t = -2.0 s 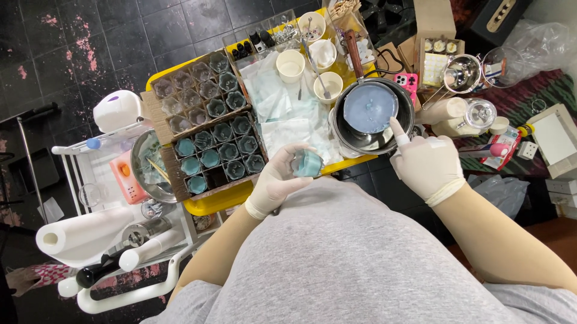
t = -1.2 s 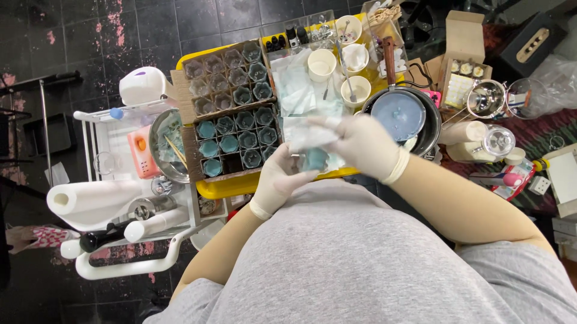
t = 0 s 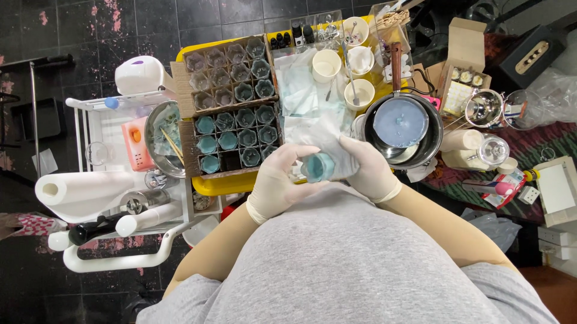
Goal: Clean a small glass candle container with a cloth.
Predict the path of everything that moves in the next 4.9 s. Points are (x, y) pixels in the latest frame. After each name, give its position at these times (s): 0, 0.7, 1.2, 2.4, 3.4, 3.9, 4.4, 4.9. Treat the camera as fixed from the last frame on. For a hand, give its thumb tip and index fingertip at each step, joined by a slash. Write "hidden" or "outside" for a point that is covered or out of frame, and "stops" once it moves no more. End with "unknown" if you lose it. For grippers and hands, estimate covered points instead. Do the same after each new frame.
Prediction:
small glass with blue wax: (316, 167) (312, 157) (320, 158) hidden (293, 159) (288, 155) (308, 159) (301, 164)
white wiping cloth: (326, 142) (319, 136) (326, 136) (329, 158) (321, 157) (329, 155) (330, 144) hidden
left hand: (323, 185)/(315, 151) (320, 176)/(309, 139) (324, 181)/(316, 142) (324, 178)/(323, 135) (306, 172)/(294, 139) (276, 158)/(300, 142) (320, 175)/(307, 141) (312, 180)/(303, 148)
right hand: (342, 139)/(320, 147) (334, 144)/(309, 133) (343, 150)/(319, 134) (335, 175)/(330, 170) (317, 162)/(310, 170) (355, 139)/(330, 135) (322, 148)/(307, 132) (309, 142)/(289, 143)

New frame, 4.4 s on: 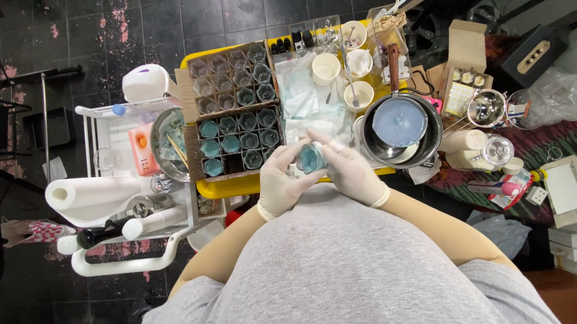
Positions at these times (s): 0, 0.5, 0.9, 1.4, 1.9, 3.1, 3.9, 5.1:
small glass with blue wax: (310, 158) (304, 162) (306, 153) (311, 157) (253, 138) (260, 147) stops
small glass with blue wax: (208, 129) (208, 129) (208, 129) (208, 129) (208, 129) (225, 104) (269, 102) hidden
white wiping cloth: (332, 144) hidden hidden hidden (335, 156) (329, 167) (325, 167) (326, 172)
left hand: (323, 175)/(309, 142) (314, 179)/(305, 148) (310, 173)/(304, 143) (310, 177)/(309, 150) (260, 152)/(250, 135) (241, 122)/(223, 119) (251, 134)/(237, 121) (307, 151)/(313, 135)
right hand: (324, 148)/(308, 132) (311, 143)/(292, 144) (313, 137)/(288, 139) (314, 142)/(300, 145) (344, 144)/(328, 138) (332, 165)/(323, 159) (333, 154)/(315, 161) (324, 175)/(316, 167)

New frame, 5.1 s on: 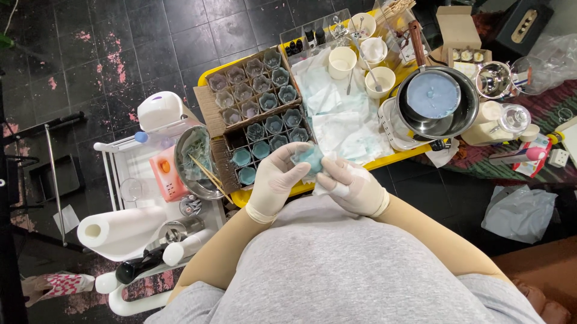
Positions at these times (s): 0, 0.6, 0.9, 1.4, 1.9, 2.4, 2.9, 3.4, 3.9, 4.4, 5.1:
small glass with blue wax: (308, 159) (323, 180) (323, 180) (297, 170) (302, 164) (308, 168) (308, 165) (311, 161) (313, 162) (312, 157) (336, 165)
white wiping cloth: (330, 180) (312, 183) (324, 182) (342, 181) (341, 190) (351, 189) (361, 188) (349, 191) (356, 191) (364, 191) (467, 157)
left hand: (307, 163)/(311, 146) (331, 190)/(323, 166) (337, 193)/(327, 168) (322, 181)/(299, 156) (324, 176)/(305, 152) (327, 183)/(309, 154) (329, 181)/(314, 144) (330, 175)/(313, 144) (333, 175)/(312, 149) (333, 175)/(312, 146) (336, 183)/(325, 159)
right hand: (329, 184)/(319, 177) (341, 148)/(311, 166) (342, 145)/(316, 169) (336, 169)/(328, 168) (338, 185)/(321, 147) (342, 186)/(320, 155) (356, 178)/(327, 150) (343, 182)/(325, 153) (341, 182)/(323, 153) (359, 180)/(334, 153) (477, 149)/(478, 110)

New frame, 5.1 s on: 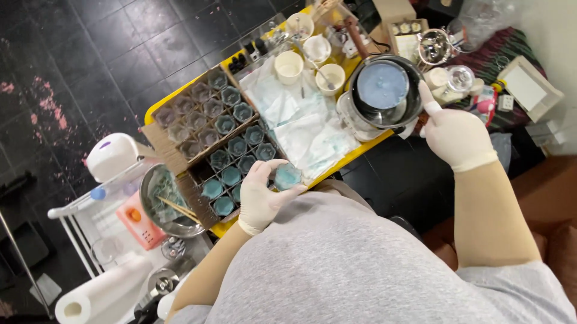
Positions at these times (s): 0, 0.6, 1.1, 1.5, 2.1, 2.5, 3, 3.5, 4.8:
white wiping cloth: (423, 131) (405, 131) (406, 137) (407, 141) (402, 130) (404, 128) (394, 164) (310, 163) (298, 172)
left hand: (302, 187)/(287, 165) (301, 187)/(287, 165) (297, 186)/(285, 164) (296, 186)/(285, 164) (299, 190)/(288, 167) (299, 190)/(287, 166) (300, 188)/(289, 158) (296, 192)/(280, 164) (301, 200)/(286, 169)
right hand: (430, 122)/(422, 85) (408, 137)/(389, 94) (405, 130)/(389, 100) (403, 130)/(392, 101) (404, 127)/(395, 77) (417, 128)/(399, 87) (380, 154)/(342, 130) (314, 153)/(299, 130) (297, 178)/(279, 159)

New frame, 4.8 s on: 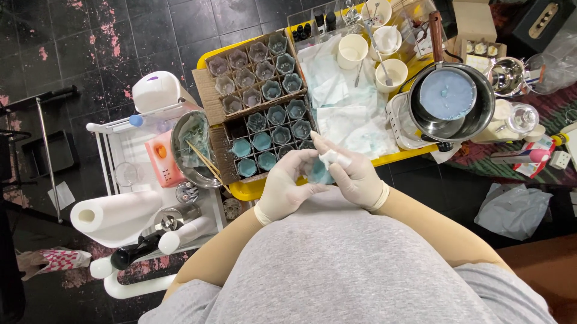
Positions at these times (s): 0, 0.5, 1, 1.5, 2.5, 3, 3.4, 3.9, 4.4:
small glass with blue wax: (319, 171) (321, 172) (328, 180) (270, 144) (227, 128) stops
small glass with blue wax: (241, 148) (241, 148) (241, 148) (241, 148) (240, 147) (234, 147) (261, 151) (306, 144) (331, 134)
white wiping cloth: (332, 160) (342, 154) (326, 158) (355, 164) (351, 172) (355, 170) (354, 172) (353, 149) (345, 123)
left hand: (326, 188)/(320, 155) (323, 185)/(318, 160) (326, 187)/(328, 168) (284, 151)/(271, 133) (252, 150)/(226, 143) (243, 145)/(220, 142) (248, 152)/(255, 122) (289, 146)/(298, 124) (322, 146)/(318, 124)
right hand: (329, 165)/(316, 143) (352, 139)/(325, 140) (333, 153)/(327, 170) (355, 145)/(344, 166) (351, 159)/(339, 178) (347, 184)/(342, 160) (352, 156)/(333, 160) (351, 144)/(341, 137) (355, 124)/(331, 119)

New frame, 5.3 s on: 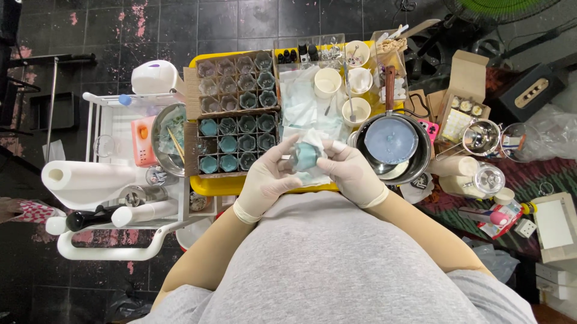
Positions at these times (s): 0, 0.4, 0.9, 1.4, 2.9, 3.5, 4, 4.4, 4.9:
small glass with blue wax: (305, 156) (295, 158) (287, 153) (292, 156) (308, 156) (312, 164) (313, 165) (316, 166) (314, 173)
white wiping cloth: (312, 144) (312, 147) (311, 187) (312, 187) (352, 188) (399, 191) (405, 196) (413, 190) (354, 168)
left hand: (302, 183)/(299, 136) (302, 172)/(295, 142) (302, 165)/(289, 135) (305, 170)/(295, 138) (318, 169)/(310, 143) (321, 177)/(313, 152) (322, 179)/(314, 154) (319, 182)/(319, 152) (311, 192)/(319, 161)
right hand: (319, 161)/(307, 144) (329, 151)/(324, 151) (316, 192)/(310, 144) (319, 191)/(306, 148) (358, 186)/(347, 150) (399, 198)/(401, 148) (407, 197)/(400, 159) (420, 190)/(416, 157) (357, 170)/(345, 152)

